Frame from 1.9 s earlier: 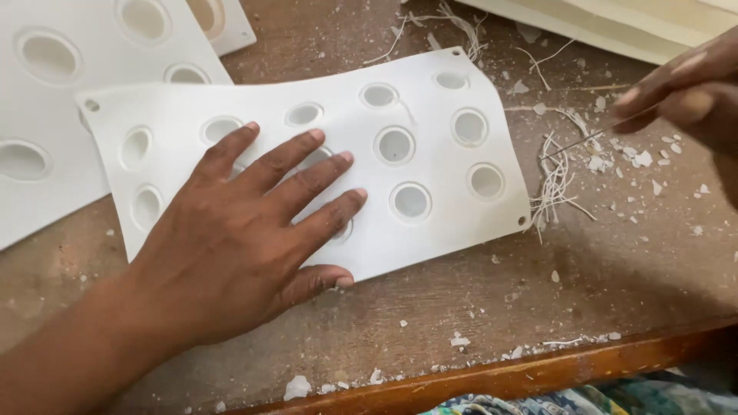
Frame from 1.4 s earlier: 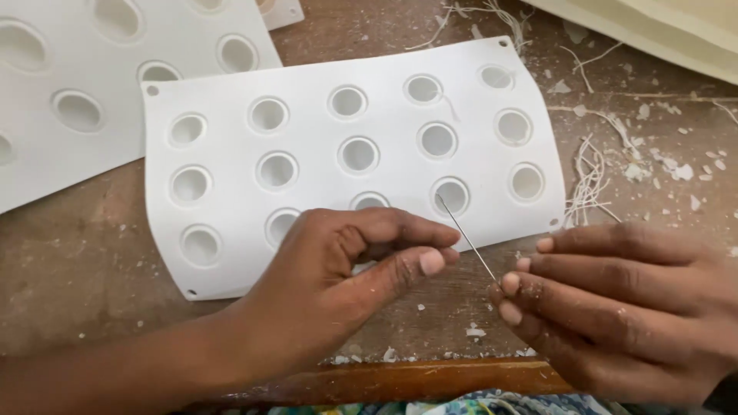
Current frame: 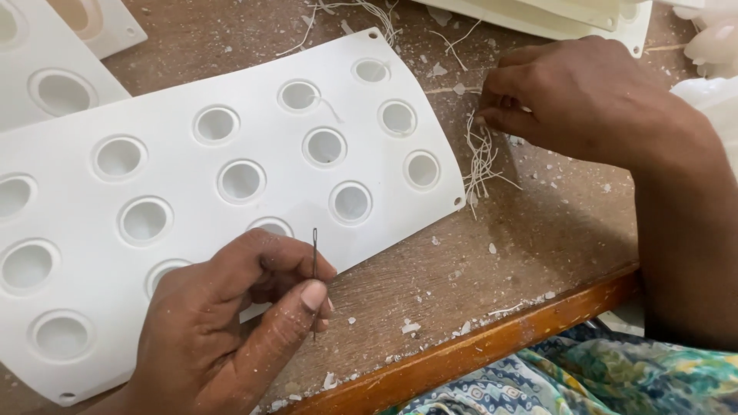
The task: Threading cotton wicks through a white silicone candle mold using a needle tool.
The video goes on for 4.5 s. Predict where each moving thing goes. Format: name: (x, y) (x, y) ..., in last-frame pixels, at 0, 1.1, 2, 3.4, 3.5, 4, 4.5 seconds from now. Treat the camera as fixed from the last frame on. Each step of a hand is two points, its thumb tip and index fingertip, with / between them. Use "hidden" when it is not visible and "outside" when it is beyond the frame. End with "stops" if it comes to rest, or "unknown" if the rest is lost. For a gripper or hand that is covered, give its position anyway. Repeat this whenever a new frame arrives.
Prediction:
long metal needle: (315, 282) (310, 247) (310, 279) (337, 284) stops
short white cotton wick: hidden (403, 302) (384, 325) (369, 242) (368, 244) (369, 250) (387, 274)
left hand: (312, 291)/(318, 278) (310, 297)/(328, 266) (335, 314)/(322, 305) (347, 328)/(343, 312) (347, 329)/(342, 315) stops
right hand: (491, 117)/(503, 101) (420, 258)/(409, 183) (386, 296)/(363, 260) (386, 245)/(375, 245) (385, 246)/(375, 248) (385, 249)/(374, 250) (385, 253)/(370, 246)

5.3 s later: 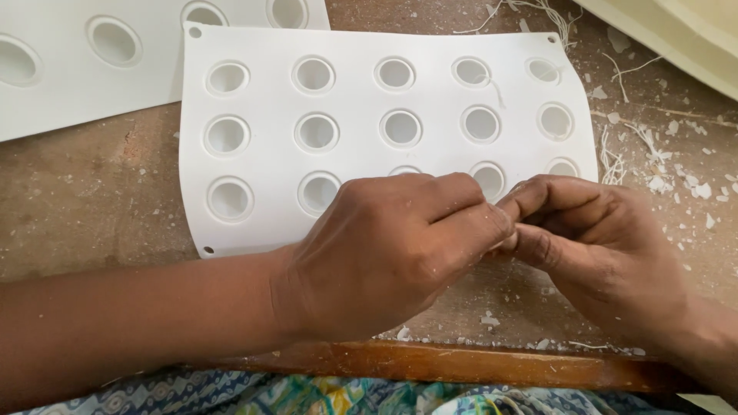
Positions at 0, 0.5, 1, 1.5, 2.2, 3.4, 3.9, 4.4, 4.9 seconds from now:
white silicone candle mold: (400, 127) (400, 127) (400, 127) (402, 143) (392, 164) (406, 187) (424, 301) (445, 284) (440, 235)
long metal needle: hidden hidden (479, 272) (525, 188) (445, 165) (398, 209) (458, 236) (505, 197) (557, 94)
short white cotton wick: hidden hidden (491, 228) (598, 177) (516, 189) (431, 249) (468, 194) (487, 165) (500, 146)
left hand: (496, 244)/(509, 211) (495, 233)/(465, 217) (486, 224)/(469, 204) (354, 46)/(328, 15) (370, 63)/(349, 23) (427, 129)/(422, 79) (385, 281)/(363, 274) (318, 192)/(305, 200) (400, 247)/(387, 265)
right hand: (517, 234)/(495, 229) (501, 241)/(479, 235) (503, 245)/(488, 243) (583, 172)/(582, 162) (500, 164)/(516, 139) unknown

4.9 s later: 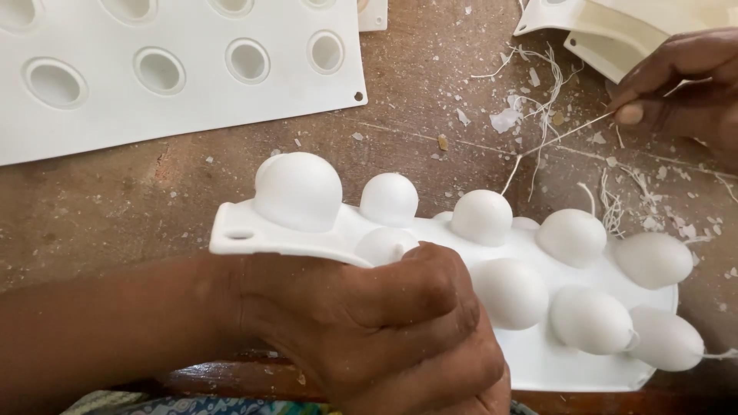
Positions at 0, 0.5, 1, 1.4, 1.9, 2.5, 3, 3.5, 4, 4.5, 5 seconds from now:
white silicone candle mold: (473, 271) (457, 152) (468, 163) (479, 147) stops
long metal needle: (571, 131) (557, 163) (537, 210) (513, 265) (494, 220) (484, 239) (485, 244) (509, 261) (458, 287) (512, 253) (511, 235)
short white cotton wick: (512, 175) (498, 172) (470, 166) (481, 148) stops
short white cotton wick: hidden hidden hidden hidden hidden hidden hidden (528, 336) (490, 340) stops
left hand: (439, 283)/(425, 298) (389, 79)/(447, 19) (448, 313)/(493, 246) (506, 294)/(495, 271) (491, 248)/(506, 253) (483, 267)/(484, 257) (481, 266)/(488, 253) (504, 284)/(513, 273) (507, 322)/(503, 310) (505, 286)/(492, 275) (504, 264)/(486, 249)

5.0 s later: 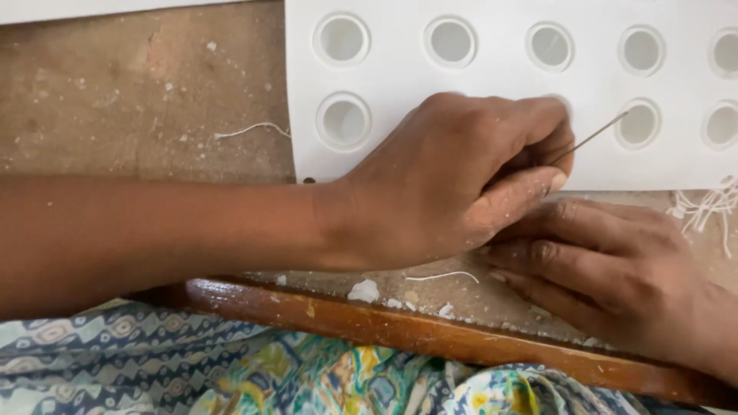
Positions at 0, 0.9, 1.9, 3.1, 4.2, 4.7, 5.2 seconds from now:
long metal needle: (573, 149) (554, 198) (581, 192) (545, 190) (543, 199) hidden hidden
short white cotton wick: (443, 276) (554, 213) (534, 239) (567, 216) (562, 215) (554, 214) (544, 212)
left hand: (559, 183)/(539, 166) (543, 219)/(530, 219) (572, 217)/(575, 193) (528, 216)/(528, 205) (532, 228)/(514, 214) (560, 219)/(565, 185) (549, 217)/(559, 185)
right hand: (509, 282)/(500, 250) (571, 220)/(592, 194) (566, 227)/(546, 217) (593, 199)/(577, 177) (587, 202)/(573, 187) (577, 217)/(558, 201) (554, 232)/(545, 206)

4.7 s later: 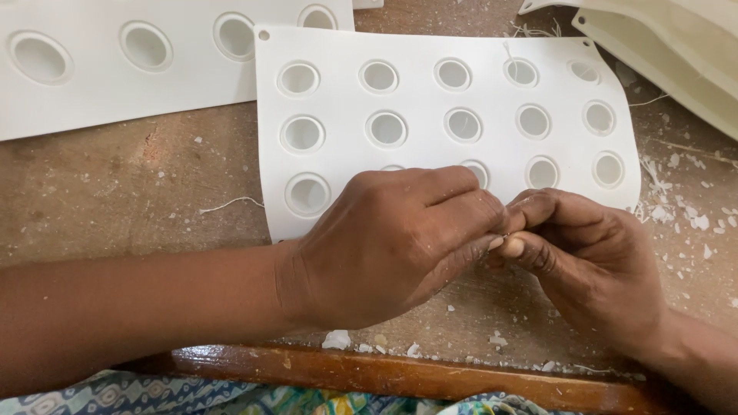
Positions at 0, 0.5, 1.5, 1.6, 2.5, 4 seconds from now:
white silicone candle mold: (462, 124) (462, 124) (462, 124) (462, 124) (468, 156) (555, 210)
long metal needle: hidden hidden (491, 238) (493, 236) (570, 149) hidden
short white cotton wick: (500, 245) (490, 244) (489, 235) (492, 234) (660, 173) hidden
left hand: (497, 251)/(494, 222) (489, 249)/(491, 222) (474, 244)/(468, 230) (481, 243)/(479, 230) (432, 132)/(401, 84) (519, 247)/(502, 227)
right hand: (522, 246)/(505, 232) (506, 260)/(495, 238) (507, 258)/(494, 246) (507, 259)/(493, 245) (662, 161)/(645, 166) unknown

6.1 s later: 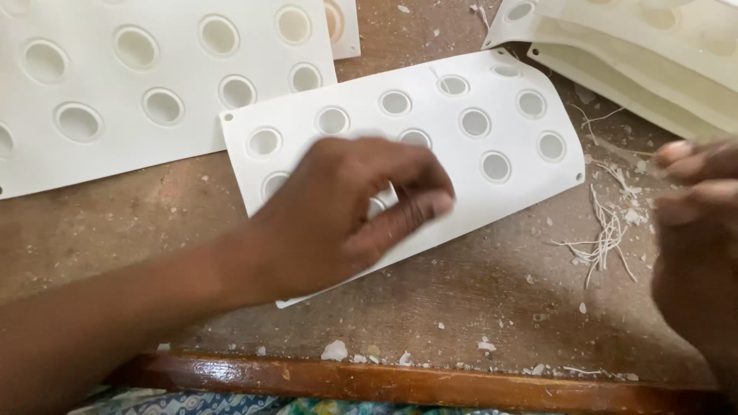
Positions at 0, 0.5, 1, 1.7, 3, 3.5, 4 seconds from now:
short white cotton wick: hidden hidden hidden (553, 218) (465, 264) (478, 285) (482, 272)
bunch of cut cotton wicks: (604, 234) (604, 234) (604, 234) (571, 251) (497, 278) stops
left hand: (445, 198)/(440, 201) (453, 251)/(463, 258) (446, 250)/(455, 253) (455, 254)/(460, 256) (457, 259)/(456, 250) (454, 254)/(451, 250) (449, 269)/(446, 259)
right hand: (627, 217)/(620, 230) (484, 311)/(469, 302) (592, 241)/(570, 221) (575, 223)/(571, 201) (486, 270)/(472, 235) (482, 261)/(472, 252) (495, 248)/(484, 236)

